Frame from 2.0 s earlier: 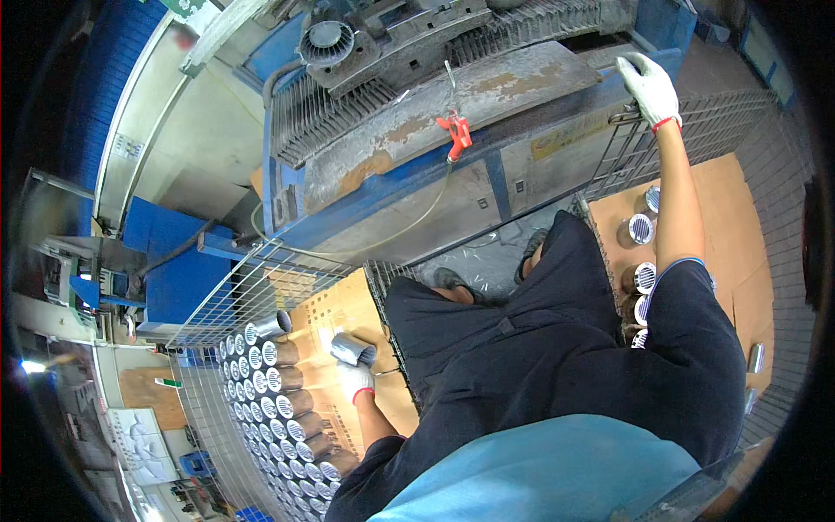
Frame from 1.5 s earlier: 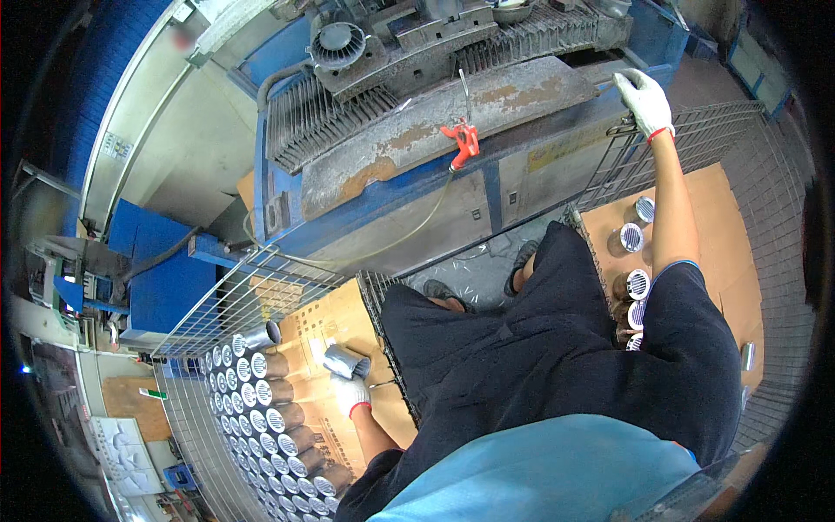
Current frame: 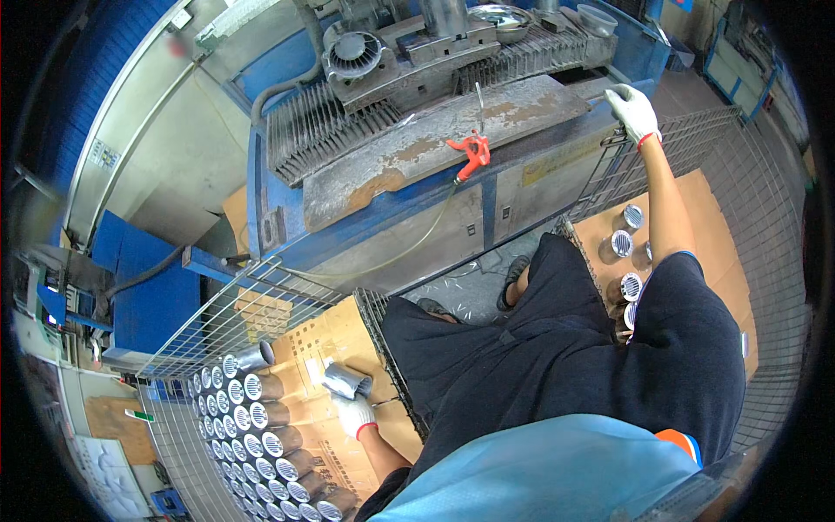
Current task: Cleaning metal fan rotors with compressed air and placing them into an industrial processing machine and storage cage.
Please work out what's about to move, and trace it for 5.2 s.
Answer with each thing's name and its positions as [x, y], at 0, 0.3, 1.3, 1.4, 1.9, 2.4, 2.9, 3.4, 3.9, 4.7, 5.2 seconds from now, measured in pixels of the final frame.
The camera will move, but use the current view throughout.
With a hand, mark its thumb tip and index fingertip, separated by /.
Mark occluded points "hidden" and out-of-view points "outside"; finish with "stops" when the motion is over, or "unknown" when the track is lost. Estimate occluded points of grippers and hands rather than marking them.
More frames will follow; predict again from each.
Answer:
cylindrical metal fan rotor: [346, 381] [347, 382] [368, 333] [368, 333] [368, 333] [368, 333] [368, 333] [353, 353] [315, 326] [310, 71] [318, 66]
cylindrical metal fan rotor: [352, 51] [352, 51] [352, 51] [352, 51] [352, 51] [310, 90] [407, 57] [396, 49] hidden hidden hidden
cylindrical metal fan rotor: [445, 17] [445, 17] [468, 34] [492, 46] [498, 80] [502, 89] stops
left hand: [354, 395]/[338, 391] [354, 391]/[331, 387] [334, 388]/[293, 388] [318, 373]/[278, 369] [288, 116]/[245, 117] [294, 68]/[281, 66] [338, 256]/[325, 240] [355, 363]/[335, 348] [315, 355]/[297, 338] [278, 90]/[259, 94] [272, 95]/[257, 101]
right hand: [607, 92]/[608, 93] [608, 93]/[613, 82] [454, 42]/[464, 0] [491, 65]/[489, 22] [505, 93]/[506, 60] [450, 69]/[431, 8] [387, 50]/[371, 10] [378, 30]/[383, 4] [393, 35]/[423, 3] [589, 91]/[590, 92] [589, 89]/[590, 89]

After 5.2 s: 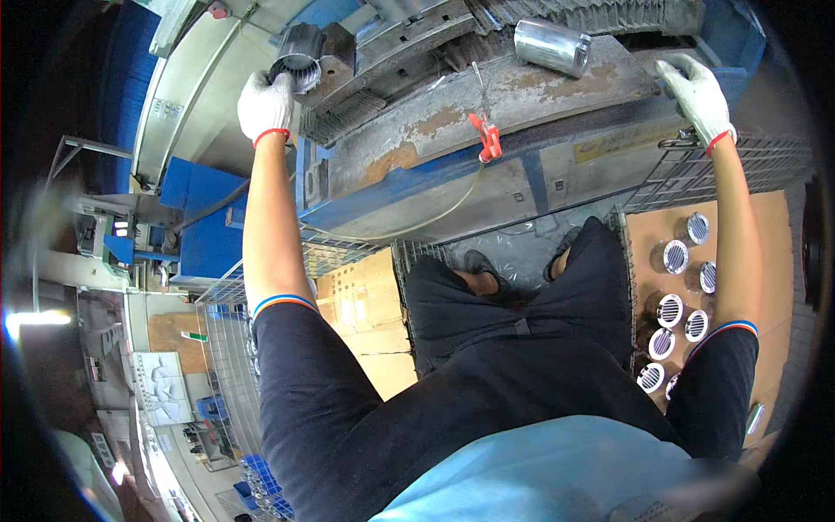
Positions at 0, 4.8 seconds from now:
left hand: [283, 74]/[274, 79] [338, 365]/[349, 363]

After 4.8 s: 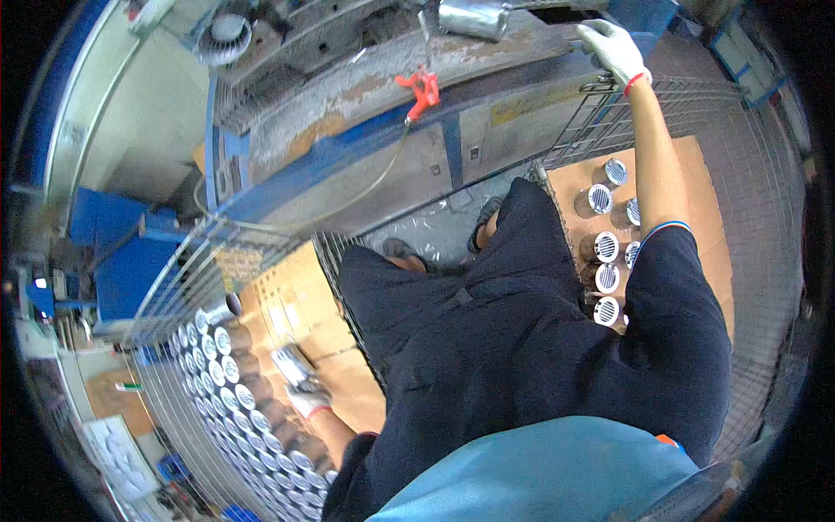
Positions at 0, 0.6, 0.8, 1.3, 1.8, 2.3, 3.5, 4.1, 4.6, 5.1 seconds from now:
red compressed-air gun: [423, 93] [423, 93] [423, 93] [423, 93] [423, 93] [423, 93] [423, 93] [423, 93] [425, 86] [606, 239]
cylindrical metal fan rotor: [472, 18] [472, 18] [472, 18] [472, 18] [472, 18] [472, 18] [475, 14] [574, 17] [651, 208] [631, 246]
left hand: [283, 383]/[294, 378] [286, 391]/[305, 381] [306, 402]/[330, 392] [337, 371]/[357, 370] [332, 358]/[348, 357] [330, 359]/[344, 357] [321, 358]/[331, 354] [335, 282]/[323, 273] [455, 91]/[430, 55] [598, 250]/[588, 237]
right hand: [578, 30]/[580, 29] outside outside outside outside outside [487, 3]/outside [561, 40]/[591, 6] [629, 233]/[654, 207] [619, 263]/[644, 236]

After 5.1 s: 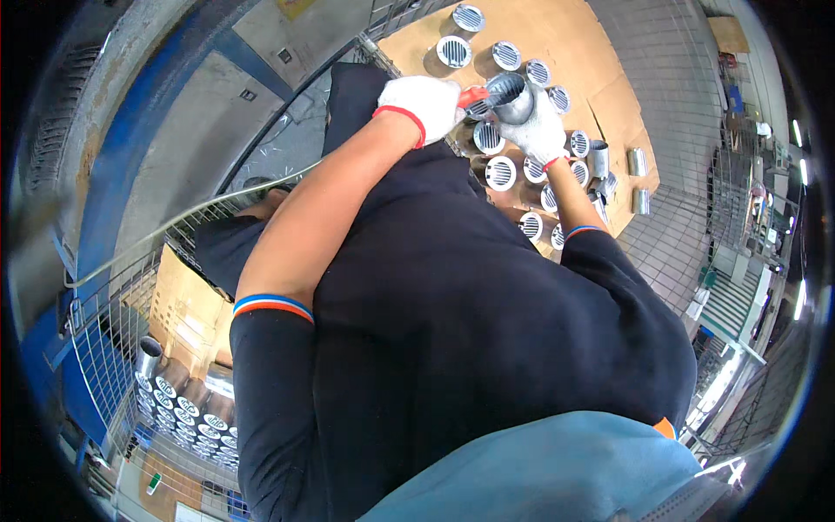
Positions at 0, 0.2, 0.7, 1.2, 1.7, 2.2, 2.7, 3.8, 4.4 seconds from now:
red compressed-air gun: [471, 98] [476, 108] [484, 109] [485, 114] [484, 101] [487, 106] [484, 112] [282, 57] [126, 53]
cylindrical metal fan rotor: [510, 97] [513, 102] [528, 101] [523, 98] [517, 98] [516, 100] [521, 100] [414, 35] [406, 43]
left hand: [463, 115]/[446, 101] [468, 125]/[453, 114] [476, 127]/[459, 114] [476, 131]/[458, 117] [478, 116]/[466, 104] [480, 123]/[462, 110] [475, 132]/[458, 116] [304, 78]/[281, 68] [148, 44]/[123, 57]
right hand: [499, 120]/[524, 83] [500, 123]/[530, 86] [505, 117]/[544, 89] [502, 116]/[539, 84] [498, 118]/[535, 80] [498, 120]/[533, 83] [501, 118]/[532, 84] [435, 53]/[424, 19] [406, 50]/[401, 21]

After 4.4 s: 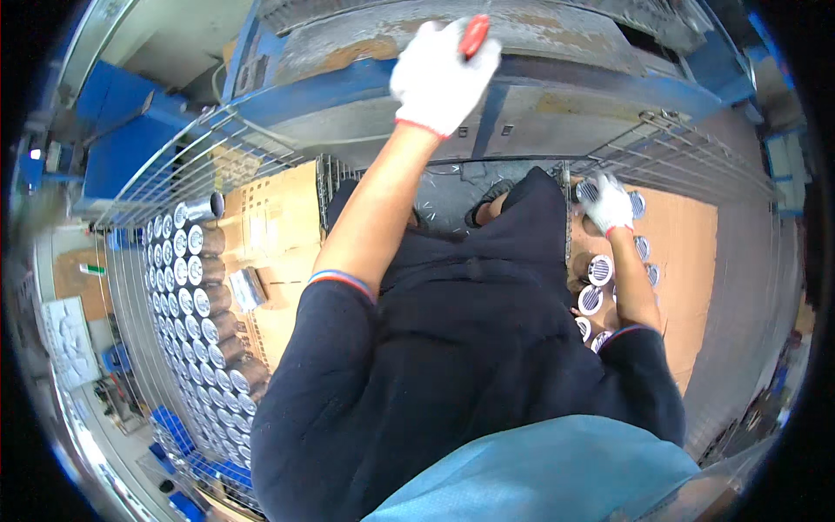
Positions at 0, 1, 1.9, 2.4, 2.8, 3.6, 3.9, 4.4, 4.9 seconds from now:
red compressed-air gun: [474, 35] [485, 49] stops
cylindrical metal fan rotor: [248, 288] [248, 288] [243, 107] [325, 9] [319, 15] [307, 12] stops
left hand: [491, 49]/[464, 31] [254, 305]/[233, 300] [246, 132]/[268, 130] [309, 20]/[283, 23] [298, 21]/[291, 5] [225, 40]/[225, 43] [210, 54]/[209, 55] [218, 59]/[224, 68] [215, 58]/[221, 69]
right hand: [587, 198]/[597, 175] [591, 218]/[605, 200] [589, 224]/[601, 206] [602, 244]/[616, 229] [599, 243]/[612, 228] [677, 133]/[694, 122] [674, 62]/[677, 61] [667, 63]/[669, 62] [664, 62]/[668, 62]

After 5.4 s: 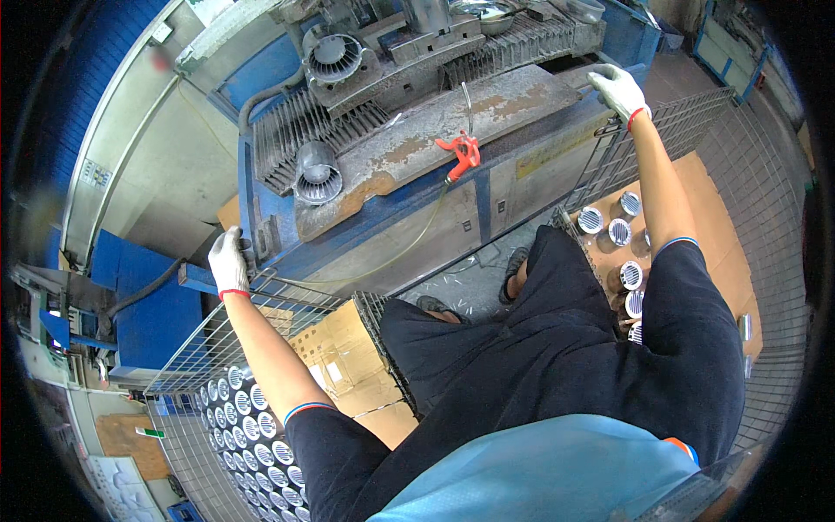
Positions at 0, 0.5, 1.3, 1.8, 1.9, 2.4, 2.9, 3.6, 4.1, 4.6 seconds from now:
cylindrical metal fan rotor: [334, 54] [334, 54] [334, 54] [334, 54] [334, 54] [292, 87] [405, 54] [384, 44] hidden hidden
cylindrical metal fan rotor: [427, 14] [427, 14] [412, 24] [503, 78] stops
cylindrical metal fan rotor: [317, 172] [317, 172] [317, 172] [317, 172] [317, 172] [317, 172] [317, 172] [291, 173] [240, 128] [276, 88]
left hand: [233, 226]/[241, 233] [234, 228]/[241, 232] [228, 229]/[234, 231] [244, 173]/[224, 171] [259, 132]/[224, 135] [267, 75]/[256, 63] [299, 117]/[273, 104] [272, 198]/[261, 167] [220, 144]/[205, 132] [259, 97]/[243, 95]
right hand: [588, 75]/[591, 71] [580, 64]/[585, 39] [398, 15]/outside [519, 98]/[496, 57] [513, 98]/[493, 58] [480, 60]/[465, 6] [388, 50]/[365, 11] [376, 38]/[381, 8] [431, 24]/outside [599, 86]/[601, 70]

